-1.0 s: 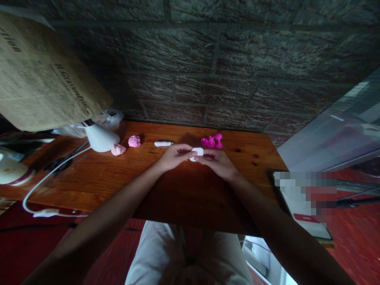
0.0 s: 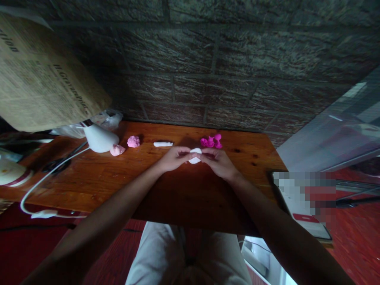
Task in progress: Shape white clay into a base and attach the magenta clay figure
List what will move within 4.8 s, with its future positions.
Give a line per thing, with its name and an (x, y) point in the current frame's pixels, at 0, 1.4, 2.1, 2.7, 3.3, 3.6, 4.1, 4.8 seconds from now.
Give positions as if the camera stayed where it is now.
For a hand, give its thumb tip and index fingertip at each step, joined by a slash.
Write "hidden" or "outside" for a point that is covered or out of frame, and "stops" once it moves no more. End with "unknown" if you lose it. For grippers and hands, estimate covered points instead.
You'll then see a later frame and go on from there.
left hand: (197, 156)/(194, 160) (197, 156)/(194, 160) (198, 155)/(193, 161) (199, 156)/(196, 160) (198, 154)/(198, 150) (197, 151)/(197, 149) (195, 148)/(196, 146) (194, 146)/(194, 144)
right hand: (196, 157)/(193, 155) (196, 154)/(194, 155) (198, 151)/(195, 152) (198, 151)/(195, 150) (201, 149)/(201, 139) (201, 150)/(199, 142) (197, 152)/(197, 139) (196, 151)/(193, 141)

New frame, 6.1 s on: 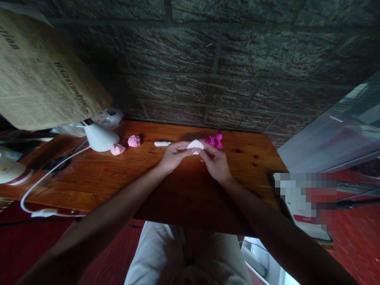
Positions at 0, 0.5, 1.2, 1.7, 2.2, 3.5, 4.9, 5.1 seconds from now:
left hand: (198, 151)/(198, 146) (197, 149)/(196, 146) (197, 151)/(197, 147) (197, 149)/(198, 147) (197, 148)/(198, 148) (198, 152)/(197, 152) (199, 153)/(197, 157) (199, 154)/(197, 157)
right hand: (198, 150)/(197, 140) (202, 146)/(201, 140) (197, 150)/(195, 149) stops

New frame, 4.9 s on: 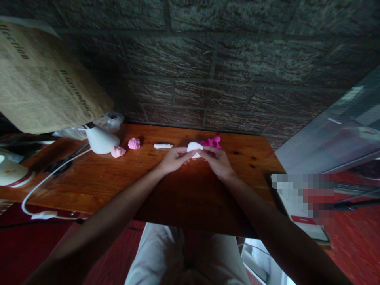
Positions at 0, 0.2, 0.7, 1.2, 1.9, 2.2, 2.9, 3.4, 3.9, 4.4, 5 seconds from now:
flattened white clay lump: (195, 149) (194, 150) (195, 150) (194, 149) (191, 154) (192, 153) (193, 154) (192, 156) (193, 157) (193, 154) (192, 159)
left hand: (197, 154)/(195, 158) (198, 156)/(195, 159) (195, 151)/(191, 161) (194, 150)/(191, 157) (193, 155)/(189, 160) (193, 156)/(193, 158) (193, 153)/(193, 151) (194, 153)/(194, 152) (194, 155)/(195, 154) (193, 152)/(193, 142) (190, 159)/(193, 154)
right hand: (196, 151)/(196, 151) (196, 152)/(195, 151) (196, 151)/(196, 151) (195, 152)/(196, 154) (192, 158)/(192, 158) (193, 157)/(195, 161) (197, 152)/(193, 145) (197, 154)/(191, 148) (198, 155)/(189, 148) (197, 153)/(193, 147) (197, 159)/(191, 155)

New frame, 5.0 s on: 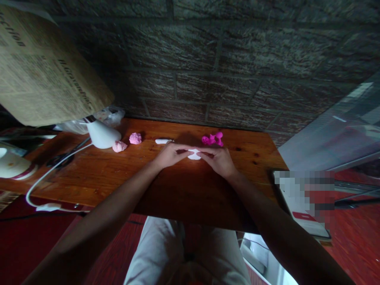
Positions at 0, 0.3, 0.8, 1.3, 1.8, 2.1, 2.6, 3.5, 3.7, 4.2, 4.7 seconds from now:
left hand: (192, 154)/(195, 149) (191, 155)/(194, 152) (191, 155)/(194, 152) (191, 156)/(193, 153) (191, 158)/(193, 156) (191, 158)/(193, 154) (191, 157)/(195, 153) (190, 159)/(194, 157) (190, 159)/(194, 158) (192, 159)/(194, 155) (194, 155)/(195, 144)

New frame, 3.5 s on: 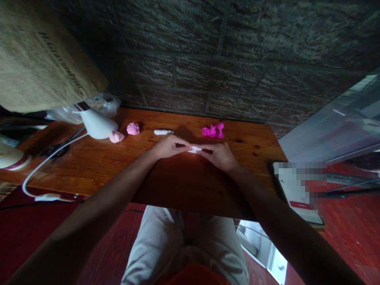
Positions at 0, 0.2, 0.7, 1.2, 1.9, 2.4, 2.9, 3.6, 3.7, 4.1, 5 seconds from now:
flattened white clay lump: (195, 150) (195, 150) (194, 150) (195, 142) (195, 143) (198, 141) (193, 145) (195, 152) (195, 153) (195, 154) hidden
left hand: (190, 150)/(194, 148) (191, 150)/(194, 149) (192, 150)/(194, 146) (194, 146)/(195, 135) (196, 144)/(197, 137) (195, 142)/(197, 132) (195, 138)/(190, 145) (196, 152)/(195, 151) (195, 152)/(194, 152) (193, 150)/(195, 149) (153, 135)/(153, 148)
right hand: (198, 152)/(192, 147) (199, 153)/(192, 147) (198, 153)/(193, 148) (199, 146)/(196, 142) (197, 148)/(195, 143) (202, 142)/(199, 141) (197, 146)/(194, 142) (199, 151)/(196, 150) (199, 151)/(196, 150) (200, 153)/(196, 153) (166, 154)/(163, 133)

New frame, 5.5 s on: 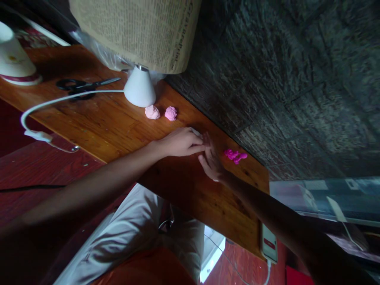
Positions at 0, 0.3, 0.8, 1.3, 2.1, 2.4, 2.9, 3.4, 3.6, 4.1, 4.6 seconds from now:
left hand: (210, 152)/(200, 155) (208, 149)/(195, 154) (209, 151)/(200, 154) (207, 147)/(197, 151) (204, 140)/(195, 146) (206, 140)/(197, 146) stops
right hand: (199, 155)/(204, 134) (213, 157)/(216, 135) (198, 167)/(202, 143) (207, 149)/(212, 127) (206, 140)/(211, 123) (202, 149)/(206, 127) (199, 148)/(203, 128) (208, 162)/(213, 137) (202, 165)/(206, 139) (219, 149)/(222, 131) (195, 157)/(200, 133)

